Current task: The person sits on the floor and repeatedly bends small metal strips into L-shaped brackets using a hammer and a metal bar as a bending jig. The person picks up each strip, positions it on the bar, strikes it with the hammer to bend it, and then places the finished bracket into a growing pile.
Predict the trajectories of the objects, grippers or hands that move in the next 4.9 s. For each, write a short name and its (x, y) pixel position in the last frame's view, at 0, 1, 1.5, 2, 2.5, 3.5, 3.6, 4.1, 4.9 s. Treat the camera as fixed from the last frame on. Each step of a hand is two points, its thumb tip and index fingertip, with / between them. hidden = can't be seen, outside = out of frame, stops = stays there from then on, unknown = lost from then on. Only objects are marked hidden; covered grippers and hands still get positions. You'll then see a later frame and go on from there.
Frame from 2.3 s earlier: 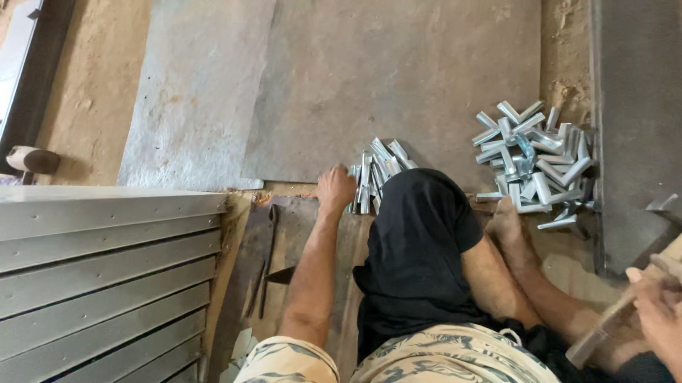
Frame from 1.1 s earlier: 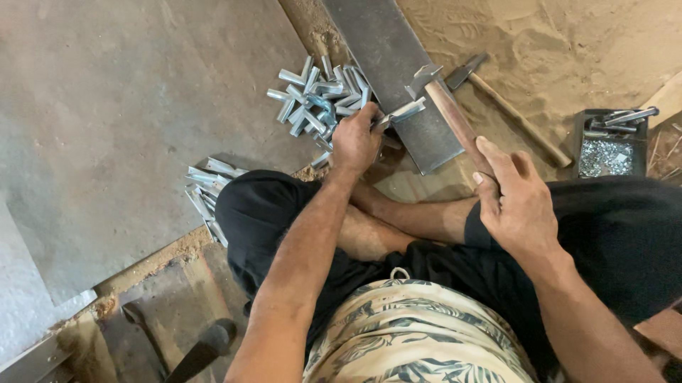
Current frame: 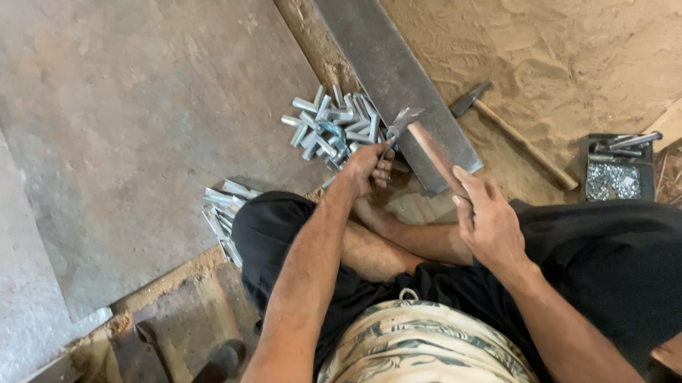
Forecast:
wooden-handled hammer: (438, 162) (523, 179) (523, 179) (493, 151) (475, 134) (466, 113) (447, 122) (454, 203) (450, 213)
small silver metal strip: (388, 147) (464, 210) (480, 225) (447, 149) (406, 110) (405, 120) (401, 124) (437, 183) hidden
left hand: (387, 136)/(389, 152) (455, 219)/(465, 187) (456, 247)/(475, 202) (449, 173)/(428, 133) (414, 139)/(381, 88) (407, 153)/(387, 92) (402, 154)/(382, 95) (423, 169)/(432, 178) (200, 196)/(194, 196)
right hand: (461, 201)/(464, 168) (472, 229)/(486, 202) (477, 247)/(494, 205) (471, 144)/(460, 123) (475, 162)/(483, 125) (460, 142)/(466, 106) (458, 147)/(462, 111) (452, 174)/(444, 172) (418, 171)/(429, 148)

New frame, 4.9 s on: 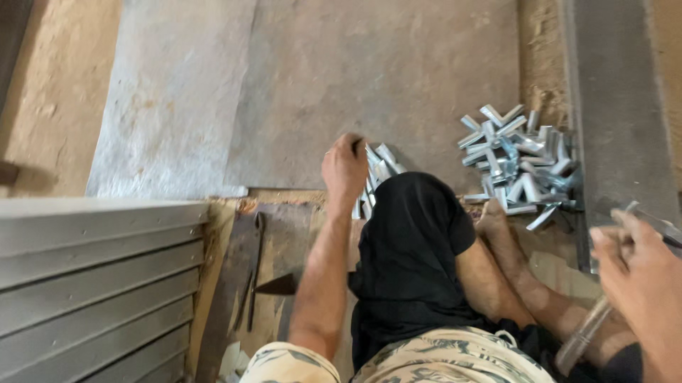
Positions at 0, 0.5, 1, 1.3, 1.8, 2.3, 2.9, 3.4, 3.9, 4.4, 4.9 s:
wooden-handled hammer: (605, 302) (620, 282) (620, 276) (651, 281) outside (664, 231) (647, 227) (665, 228) outside stops
small silver metal strip: hidden (339, 177) (336, 151) (565, 134) (596, 191) (592, 189) (569, 194) (572, 196) (641, 245) (618, 317) (649, 356)
left hand: (367, 148)/(362, 145) (353, 188)/(330, 192) (339, 151)/(341, 151) (542, 142)/(536, 134) (582, 190)/(576, 183) (583, 187)/(576, 178) (569, 192)/(569, 202) (574, 193)/(565, 208) (615, 240)/(619, 227) (607, 314)/(640, 307) (631, 340)/(678, 343)
right hand: (594, 240)/(623, 224) (589, 297)/(622, 299) (594, 295)/(637, 286) (634, 298)/(635, 289) outside (656, 280)/(680, 245) (641, 272)/(670, 242) (656, 278)/outside (671, 315)/outside (626, 340)/(636, 339) (625, 363)/(633, 349)

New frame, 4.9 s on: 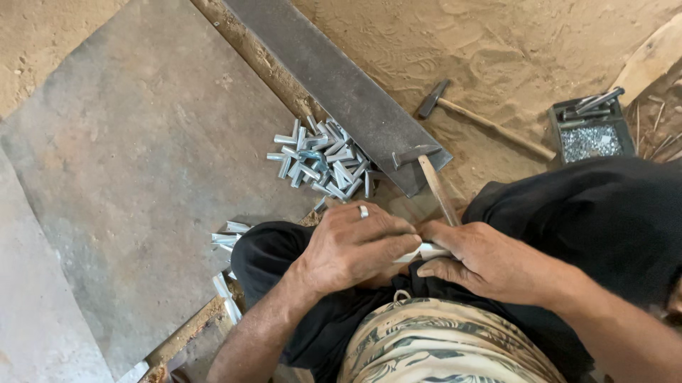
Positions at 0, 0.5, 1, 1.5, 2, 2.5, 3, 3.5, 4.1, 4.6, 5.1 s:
wooden-handled hammer: (440, 195) (440, 195) (440, 195) (440, 195) (435, 190) (371, 130) (365, 131) (408, 203) (408, 203) (400, 197) (352, 165)
small silver metal strip: (422, 251) (418, 234) (423, 208) (417, 215) (362, 131) (364, 134) (364, 134) (395, 176) (400, 198) (363, 158) (373, 162)
left hand: (403, 253)/(411, 236) (419, 235)/(413, 208) (387, 199)/(397, 186) (386, 220)/(418, 183) (375, 156)/(340, 117) (374, 157)/(329, 109) (374, 160)/(328, 115) (369, 172)/(391, 162) (394, 200)/(391, 194) (359, 164)/(359, 163) (361, 164)/(357, 161)
right hand: (421, 266)/(424, 249) (413, 246)/(416, 221) (426, 227)/(444, 198) (421, 227)/(434, 191) (432, 204)/(438, 163) (401, 155)/(388, 122) (408, 162)/(398, 130) (409, 185)/(412, 170) (398, 211)/(402, 207) (418, 198)/(433, 170) (418, 177)/(407, 144)

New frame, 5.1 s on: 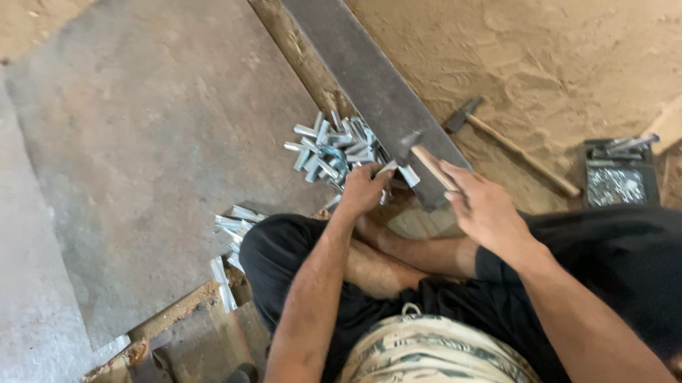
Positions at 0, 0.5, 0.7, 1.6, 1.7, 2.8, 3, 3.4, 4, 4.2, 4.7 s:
wooden-handled hammer: (441, 176) (443, 208) (448, 209) (447, 216) (448, 217) (426, 155) (418, 162) (425, 159) (406, 160) (400, 162) (452, 192)
small silver metal strip: (223, 284) (223, 284) (221, 280) (304, 172) (336, 178) (399, 155) (395, 157) (398, 156) (387, 164) (387, 165) (417, 173)
left hand: (387, 168)/(382, 164) (230, 201)/(227, 195) (218, 275)/(207, 278) (309, 179)/(319, 199) (338, 188)/(338, 216) (391, 161)/(381, 155) (390, 162)/(381, 156) (388, 163)/(380, 159) (386, 159)/(386, 176) (386, 159)/(387, 176) (402, 187)/(393, 189)
right hand: (453, 192)/(448, 157) (454, 208)/(456, 202) (454, 207)/(458, 212) (446, 220)/(454, 191) (444, 217)/(453, 188) (464, 195)/(459, 157) (460, 199)/(451, 163) (465, 190)/(453, 157) (442, 192)/(431, 161) (438, 191)/(427, 160) (465, 206)/(471, 173)

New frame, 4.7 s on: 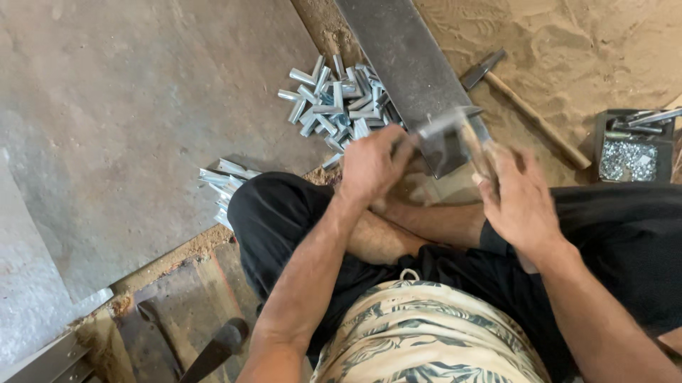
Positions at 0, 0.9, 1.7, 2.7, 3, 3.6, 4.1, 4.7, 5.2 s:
wooden-handled hammer: (478, 157) (580, 210) (580, 210) (476, 98) (443, 87) (455, 112) (455, 96) (460, 169) (460, 169)
small silver metal strip: (426, 132) (457, 244) (471, 220) (410, 88) (407, 90) (411, 72) (410, 77) (449, 169) (437, 177)
left hand: (410, 147)/(400, 148) (467, 251)/(461, 230) (437, 221)/(455, 194) (415, 128)/(392, 64) (419, 123)/(383, 59) (412, 119)/(394, 60) (398, 99)/(397, 81) (435, 171)/(438, 160) (431, 178)/(427, 174)
right hand: (479, 172)/(491, 136) (459, 251)/(463, 232) (461, 240)/(497, 210) (477, 134)/(489, 91) (455, 113)/(452, 70) (461, 138)/(459, 97) (462, 115)/(467, 84) (448, 182)/(461, 172) (433, 185)/(437, 189)

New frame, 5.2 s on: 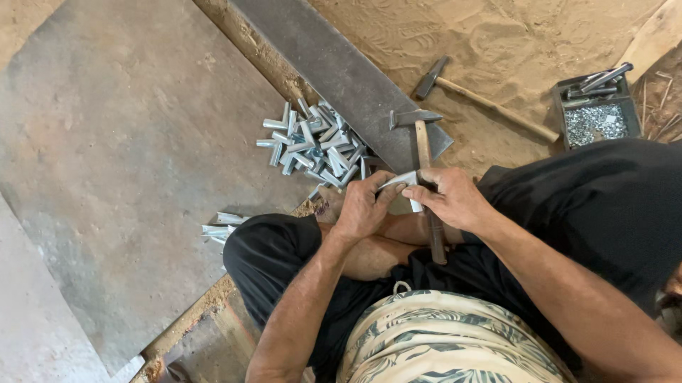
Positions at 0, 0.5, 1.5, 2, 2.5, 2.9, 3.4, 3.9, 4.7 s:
wooden-handled hammer: (427, 172) (434, 155) (459, 166) (439, 161) (416, 184) (423, 139) (399, 132) (405, 124) (383, 139)
small silver metal strip: (408, 183) (375, 140) hidden hidden hidden hidden hidden hidden hidden
small silver metal strip: hidden hidden (230, 261) (173, 246) (244, 138) (358, 132) (361, 130) (359, 132) (355, 147)
left hand: (401, 186)/(399, 182) (364, 140)/(362, 149) (238, 259)/(235, 275) (182, 250)/(190, 246) (250, 140)/(260, 169) (346, 142)/(340, 140) (353, 138)/(345, 135) (351, 140)/(344, 137) (355, 141)/(357, 151)
right hand: (405, 191)/(413, 195) (428, 170)/(435, 125) (450, 156)/(442, 171) (438, 167)/(434, 160) (410, 185)/(410, 178) (436, 173)/(436, 135) (421, 165)/(406, 128) (425, 154)/(412, 119) (406, 162)/(393, 129)

